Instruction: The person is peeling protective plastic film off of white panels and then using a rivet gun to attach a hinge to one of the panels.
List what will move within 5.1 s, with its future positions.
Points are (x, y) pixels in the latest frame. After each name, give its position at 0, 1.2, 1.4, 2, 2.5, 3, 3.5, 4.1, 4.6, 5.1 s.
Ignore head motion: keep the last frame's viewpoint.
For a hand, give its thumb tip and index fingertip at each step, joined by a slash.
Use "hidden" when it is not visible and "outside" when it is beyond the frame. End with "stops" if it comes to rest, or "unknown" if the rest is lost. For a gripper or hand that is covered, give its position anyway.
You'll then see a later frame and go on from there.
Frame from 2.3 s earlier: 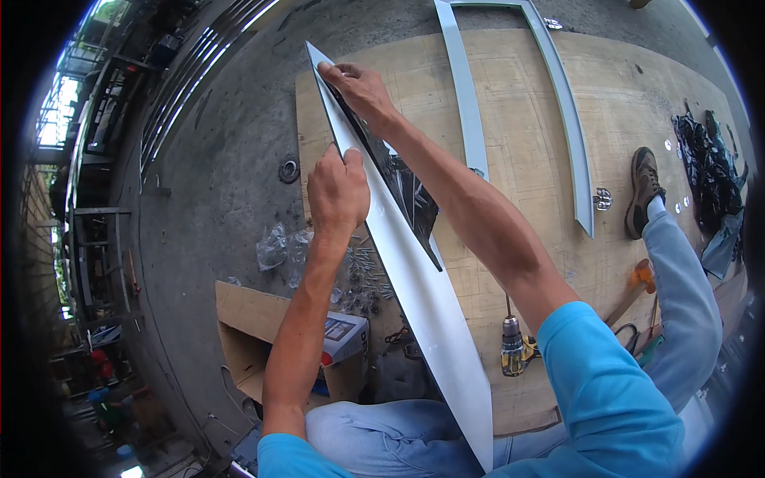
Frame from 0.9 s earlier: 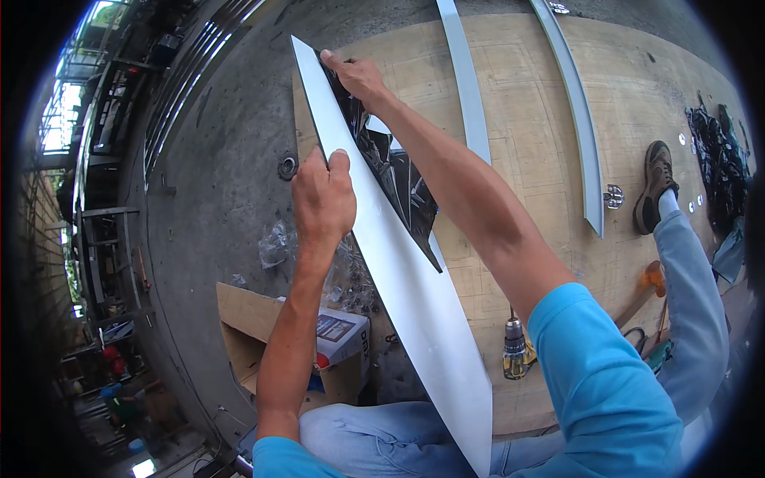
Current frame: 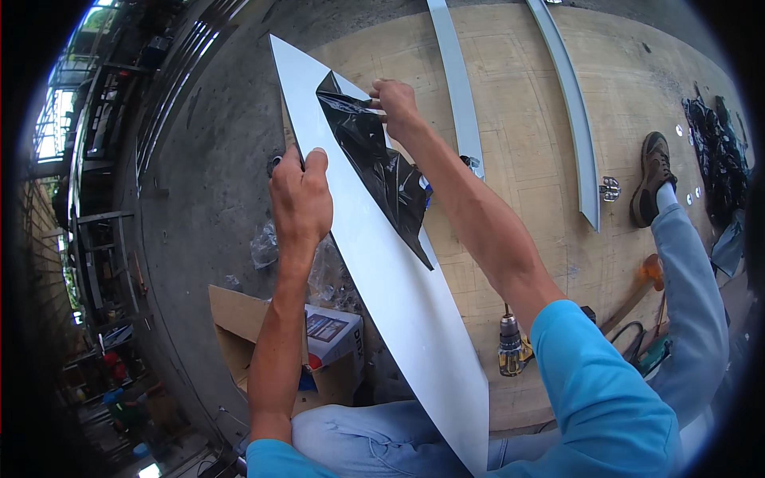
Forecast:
white panel with green arrow and logo film on one side: (388, 269) (378, 266) (381, 260) (379, 260) (376, 258) (382, 260) (386, 255) (377, 253) (383, 256) (386, 260)
crumpled black protective film: (380, 167) (372, 182) (378, 178) (385, 181) (385, 187) (393, 202) (405, 189) (395, 197) (399, 211) (413, 227)
right hand: (370, 77)/(367, 89) (390, 106)/(385, 105) (362, 88)/(362, 87) (346, 88)/(354, 114) (367, 129)/(378, 155) (315, 83)/(325, 99) (385, 165)/(403, 193) (374, 128)/(378, 138) (399, 173)/(397, 193) (340, 129)/(355, 143)

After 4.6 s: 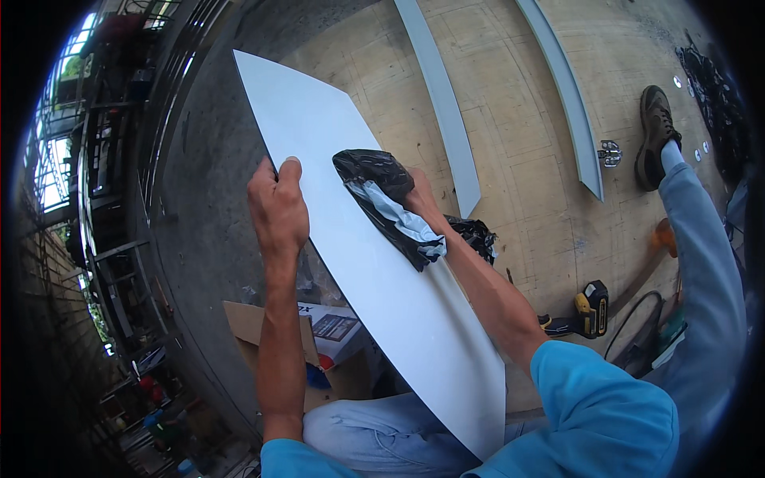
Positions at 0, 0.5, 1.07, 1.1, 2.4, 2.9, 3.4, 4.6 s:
crumpled black protective film: (388, 206) (399, 223) (409, 237) (409, 237) (422, 259) (428, 279) (433, 282) (462, 283)
right hand: (385, 166)/(389, 186) (313, 135)/(335, 145) (397, 207)/(417, 231) (405, 216)/(426, 240) (422, 158)/(432, 160) (365, 199)/(392, 221) (378, 221)/(389, 213) (418, 241)/(418, 224)

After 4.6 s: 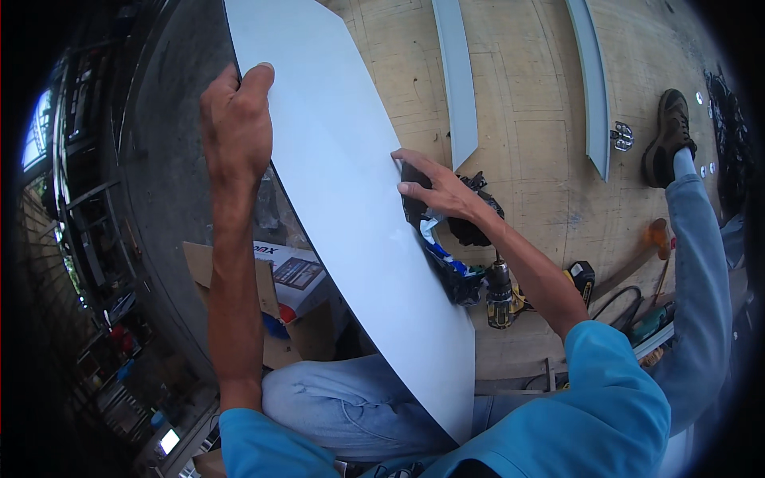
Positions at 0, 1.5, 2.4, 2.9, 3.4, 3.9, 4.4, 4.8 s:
white panel with green arrow and logo film on one side: (353, 209) (411, 217) (412, 266) (256, 320) hidden hidden hidden hidden
left hand: (257, 68)/(268, 87) (322, 83)/(322, 103) (294, 150)/(287, 151) (161, 178)/(229, 116) (81, 372)/(87, 250) unknown

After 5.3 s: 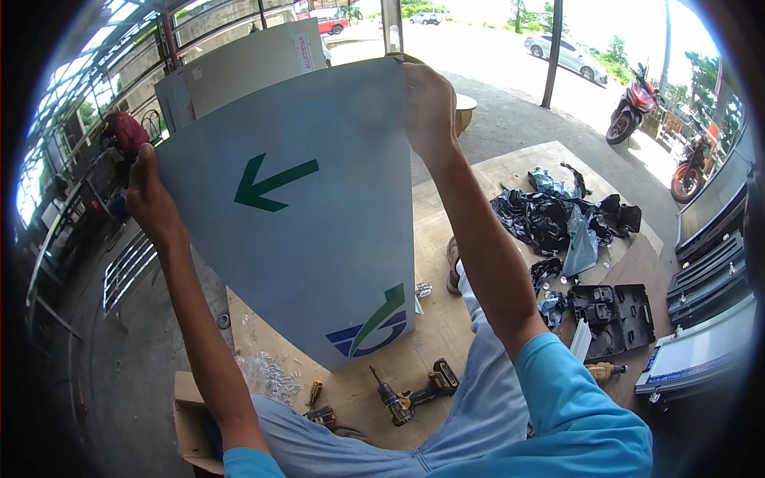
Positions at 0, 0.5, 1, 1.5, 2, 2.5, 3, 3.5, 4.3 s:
white panel with green arrow and logo film on one side: (313, 215) (317, 224) (321, 216) (325, 215) (332, 225) (329, 224) (332, 219) (329, 219) (319, 219)
left hand: (143, 143)/(157, 148) (352, 70)/(335, 39) (361, 90)/(370, 60) (364, 138)/(372, 77) (369, 120)/(361, 83) (310, 134)/(315, 86) (283, 155)/(276, 98) (240, 153)/(221, 108) (216, 156)/(186, 135)
right hand: (400, 62)/(388, 54) (409, 71)/(414, 55) (399, 97)/(393, 91) (398, 71)/(400, 62) (396, 79)/(389, 67) (400, 65)/(394, 59) (392, 60)/(388, 54) (396, 65)/(389, 58) (389, 100)/(428, 67)

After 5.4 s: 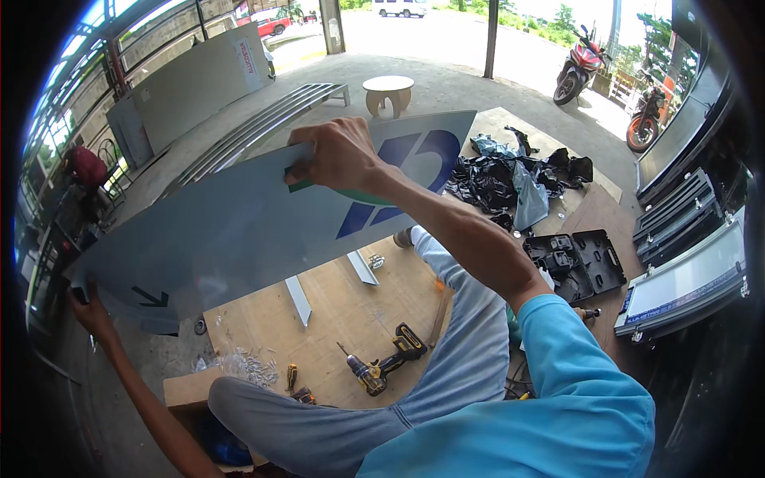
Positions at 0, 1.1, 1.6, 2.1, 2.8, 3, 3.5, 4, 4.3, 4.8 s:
white panel with green arrow and logo film on one side: (275, 221) (302, 258) (311, 253) (312, 253) (309, 253) (309, 252) (314, 252) (317, 248) stops
left hand: (88, 275)/(72, 279) (206, 303)/(202, 296) (219, 292)/(210, 287) (224, 290)/(219, 286) (233, 275)/(229, 271) (248, 275)/(236, 271) (268, 268)/(253, 258) (285, 259)/(276, 246) (302, 244)/(291, 228) (308, 249)/(305, 238)
right hand: (295, 180)/(297, 152) (332, 218)/(333, 210) (337, 217)/(338, 211) (336, 218)/(339, 211) (331, 216)/(333, 209) (331, 215)/(332, 209) (331, 218)/(330, 212) (329, 219)/(329, 213) (332, 217)/(330, 214) (369, 197)/(358, 188)

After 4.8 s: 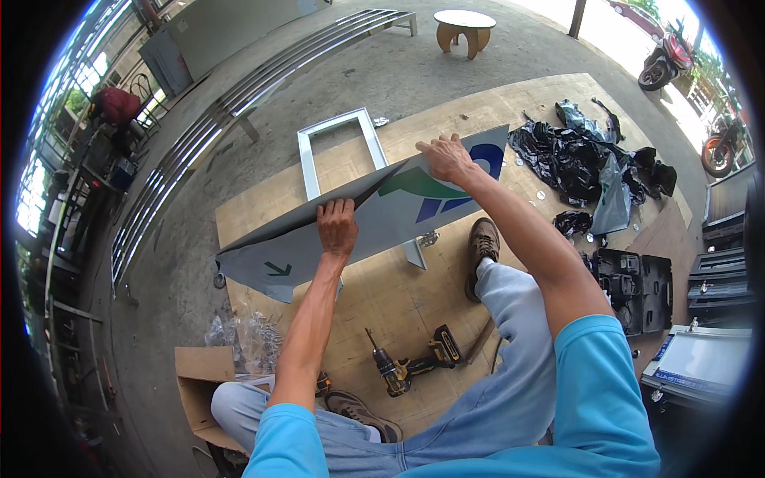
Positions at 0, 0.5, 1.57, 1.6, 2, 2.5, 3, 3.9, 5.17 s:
white panel with green arrow and logo film on one side: (365, 215) (366, 218) (324, 169) (315, 175) (296, 250) (274, 233) (270, 226) (280, 205) (319, 218)
left hand: (349, 214)/(346, 202) (388, 196)/(384, 182) (269, 67)/(241, 65) (238, 51)/(214, 57) (193, 225)/(182, 224) (169, 201)/(151, 220) (153, 186)/(119, 205) (116, 121)/(108, 131) outside
right hand: (436, 160)/(423, 145) (435, 161)/(425, 153) (511, 40)/(543, 15) (523, 10)/outside (326, 43)/(347, 45) (345, 75)/(365, 77) (340, 78)/(360, 75) (326, 85)/(336, 87) (313, 86)/(325, 80)

